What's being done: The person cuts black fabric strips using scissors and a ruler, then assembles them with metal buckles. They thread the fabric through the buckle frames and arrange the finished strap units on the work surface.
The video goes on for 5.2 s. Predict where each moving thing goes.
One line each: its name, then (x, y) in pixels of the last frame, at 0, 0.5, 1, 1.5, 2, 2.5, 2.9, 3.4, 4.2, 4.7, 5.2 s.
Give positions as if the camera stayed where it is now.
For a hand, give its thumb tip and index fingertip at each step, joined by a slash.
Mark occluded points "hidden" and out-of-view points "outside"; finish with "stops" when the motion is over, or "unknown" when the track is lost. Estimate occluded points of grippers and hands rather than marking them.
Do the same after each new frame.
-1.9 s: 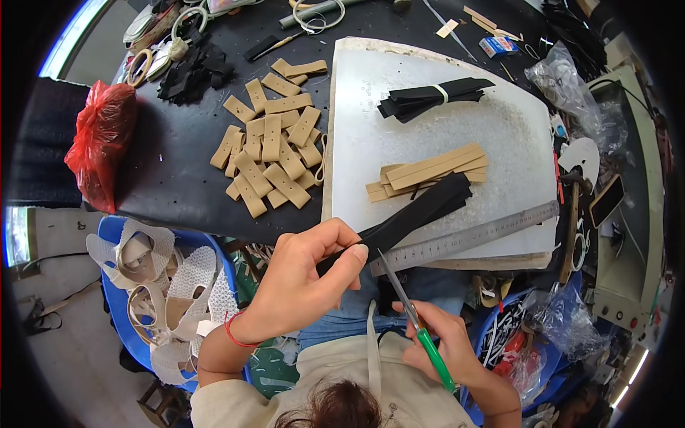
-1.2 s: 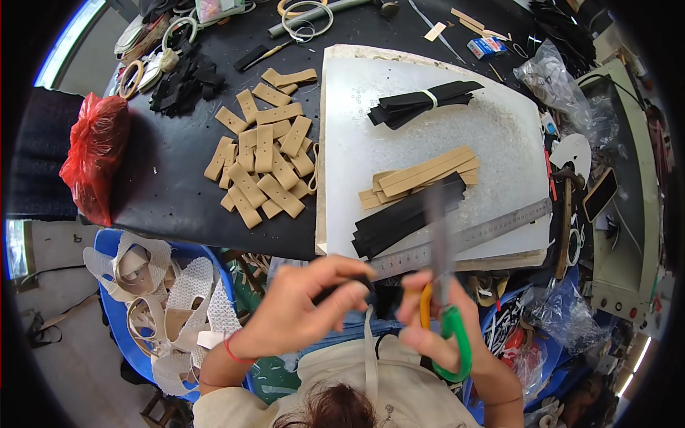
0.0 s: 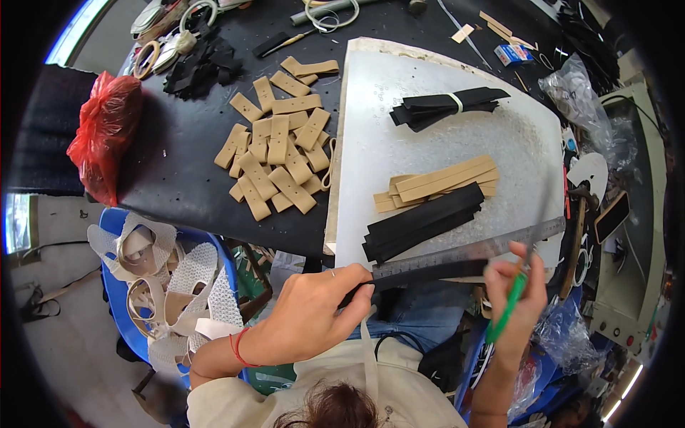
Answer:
green and yellow handled scissors: (524, 267) (407, 318) (401, 310) (486, 286) (507, 256) (488, 341) (403, 312) (410, 308) (572, 179) stops
long black fabric strip: (396, 278) (354, 259) (336, 256) (412, 302) (410, 281) (350, 254) (342, 272) (306, 292) (163, 296) (153, 320) (153, 320)
bundle of black fabric strips: (447, 106) (447, 106) (447, 106) (447, 106) (447, 106) (447, 106) (447, 106) (447, 106) (441, 107) (458, 95) (458, 95)
stack of cut black strips: (424, 223) (424, 223) (424, 223) (424, 223) (424, 223) (424, 223) (424, 223) (424, 223) (424, 223) (446, 208) (449, 211)
stack of tan strips: (441, 181) (441, 181) (441, 181) (441, 181) (441, 181) (441, 181) (441, 181) (441, 181) (441, 181) (416, 175) (480, 150)
left hand: (366, 289)/(362, 283) (362, 258)/(358, 266) (355, 248)/(353, 258) (379, 323)/(381, 304) (369, 299)/(360, 286) (358, 252)/(351, 257) (366, 261)/(362, 268) (301, 233)/(301, 236) (154, 285)/(149, 277) (404, 254)/(401, 209) (377, 241)/(400, 206)
right hand: (491, 271)/(513, 245) (384, 357)/(394, 306) (379, 333)/(389, 313) (453, 294)/(475, 260) (480, 265)/(499, 241) (445, 352)/(479, 288) (381, 350)/(390, 305) (392, 337)/(408, 307) (466, 109)/(451, 81) (483, 201)/(460, 165) (534, 177)/(533, 145)

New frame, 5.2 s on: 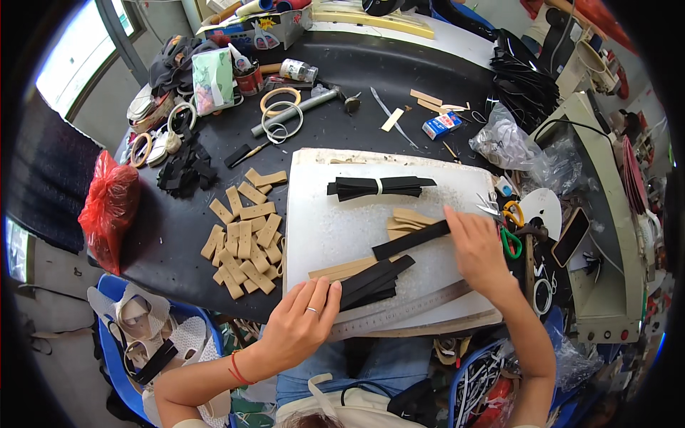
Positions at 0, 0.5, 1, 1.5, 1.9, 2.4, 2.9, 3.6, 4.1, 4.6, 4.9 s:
bundle of black fabric strips: (379, 186) (375, 190) (383, 193) (388, 224) (323, 230) (349, 253) (347, 203) (302, 226) (387, 233) (415, 221) (414, 222)
stack of cut black strips: (369, 282) (358, 299) stops
stack of tan strips: (412, 223) (420, 221) (420, 221) (420, 221) (420, 221) (414, 222) (409, 226) (346, 206) (336, 203) stops
white rubber band: (379, 186) (371, 193) (391, 215) (373, 282) (391, 317) (406, 347) stops
short black fabric strip: (411, 240) (411, 183) stops
left hand: (320, 311)/(331, 284) (361, 227)/(360, 189) (387, 191)/(405, 197) (407, 229)/(416, 246) (326, 252)/(319, 227) (337, 277)/(334, 252) (338, 223)/(331, 207) (306, 230)/(313, 221) (397, 251)/(401, 238) (438, 230)/(434, 224) (437, 235)/(432, 230)
right hand: (457, 236)/(448, 210) (410, 197)/(403, 183) (410, 221)/(413, 190) (401, 310)/(408, 303) (465, 305)/(467, 292) (445, 233)/(437, 218) (435, 242)/(430, 214) (375, 215)/(371, 191) (399, 234)/(398, 228) (452, 228)/(450, 222) (447, 221)/(450, 223)

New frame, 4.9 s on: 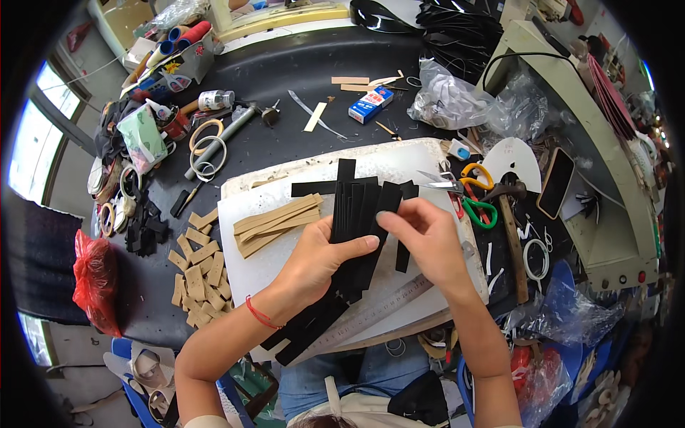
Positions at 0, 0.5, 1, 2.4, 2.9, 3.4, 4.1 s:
bundle of black fabric strips: (356, 223) (356, 230) (340, 230) (349, 219) (349, 220) (411, 211) (418, 224)
left hand: (375, 236)/(374, 229) (381, 242)/(381, 237) (364, 230)/(368, 226) (359, 224)/(370, 220) (355, 220)/(378, 222) (418, 219)/(428, 212) (421, 240)/(432, 238)
right hand: (387, 215)/(396, 214) (381, 214)/(382, 217) (411, 201)/(421, 198) (397, 196)/(401, 187) (406, 194)/(396, 194) (459, 197)/(456, 194) (442, 214)/(434, 205)

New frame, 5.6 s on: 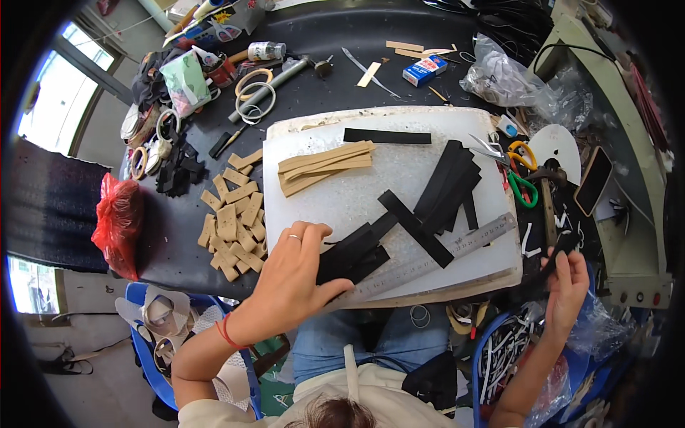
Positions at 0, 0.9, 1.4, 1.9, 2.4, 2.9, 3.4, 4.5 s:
bundle of black fabric strips: (447, 187) (447, 187) (447, 187) (447, 187) (447, 187) (447, 187) (447, 187) (411, 208)
stack of cut black strips: (351, 257) (335, 227) (268, 191) (389, 218) (385, 211) (366, 191) (367, 194) hidden
left hand: (347, 283)/(330, 233) (322, 252)/(312, 233) (305, 202)/(304, 199) (400, 239)/(413, 237) (398, 229)/(408, 225) (381, 199)/(391, 195) (380, 203)/(395, 206) (360, 224)/(392, 194)
right hand: (561, 256)/(562, 252) (432, 254)/(444, 240) (448, 224)/(457, 223) (411, 217)/(419, 226) (416, 190)/(419, 180) (459, 158)/(475, 145) (438, 168)/(446, 149) (429, 175)/(436, 177)

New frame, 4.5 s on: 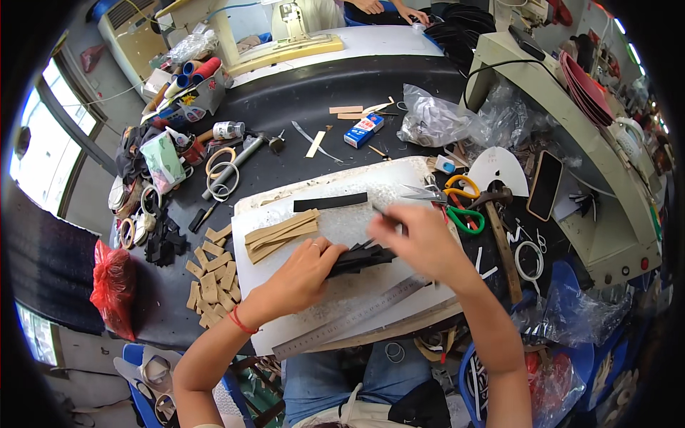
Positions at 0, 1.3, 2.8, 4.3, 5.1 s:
steel ruler: (362, 317) (362, 317) (362, 317) (362, 317) (377, 312)
bundle of black fabric strips: (359, 260) (320, 266) (307, 271) (327, 262) (296, 255)
clear plastic bag of buckles: (505, 114) (505, 114) (323, 155) (343, 144) (343, 144)
clear bag of pale parts: (433, 120) (436, 116) (382, 82) stops
handful of metal buckles: hidden hidden hidden (363, 140) (313, 285)
left hand: (322, 279)/(345, 249) (288, 256)/(286, 223) (284, 222)/(285, 201) (326, 291)/(331, 254) (311, 317)/(308, 304)
right hand: (370, 229)/(380, 229) (459, 119)/(469, 108) (353, 130)/(339, 135) (370, 145)/(386, 150) (396, 317)/(395, 291)

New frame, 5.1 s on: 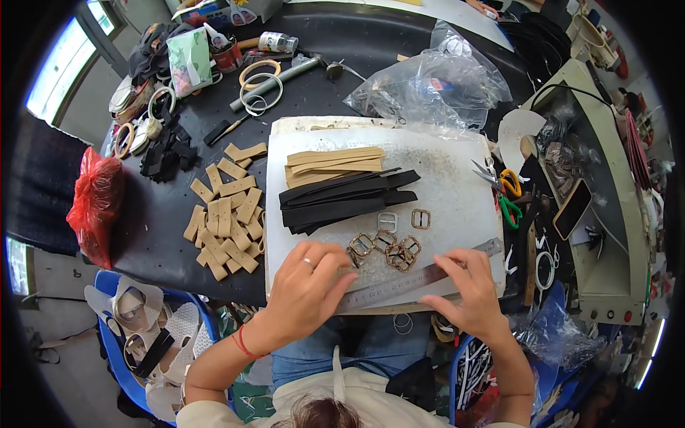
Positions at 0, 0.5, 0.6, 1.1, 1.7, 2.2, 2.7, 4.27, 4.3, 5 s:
steel ruler: (412, 280) (504, 176) hidden hidden hidden hidden hidden hidden hidden hidden
bronze metal buckle: hidden hidden (366, 234) (272, 259) (299, 256) (327, 263) (335, 272) (346, 275) (347, 277) (365, 306)
black fabric strap piece: hidden hidden hidden (317, 218) (382, 242) (354, 279) (366, 273) (347, 301) (348, 302) (366, 320)
left hand: (346, 273)/(350, 258) (358, 263)/(364, 238) (361, 262)/(368, 240) (275, 260)/(275, 240) (287, 265)/(294, 238) (321, 273)/(313, 239) (327, 276)/(330, 243) (343, 290)/(328, 273) (344, 289)/(328, 273) (354, 312)/(352, 295)
right hand: (431, 290)/(440, 263) (519, 245)/(523, 231) (525, 233)/(530, 220) (328, 225)/(318, 212) (352, 222)/(348, 213) (335, 275)/(339, 268) (343, 272)/(352, 266) (367, 302)/(362, 303) (363, 303)/(358, 306) (387, 300)/(384, 293)

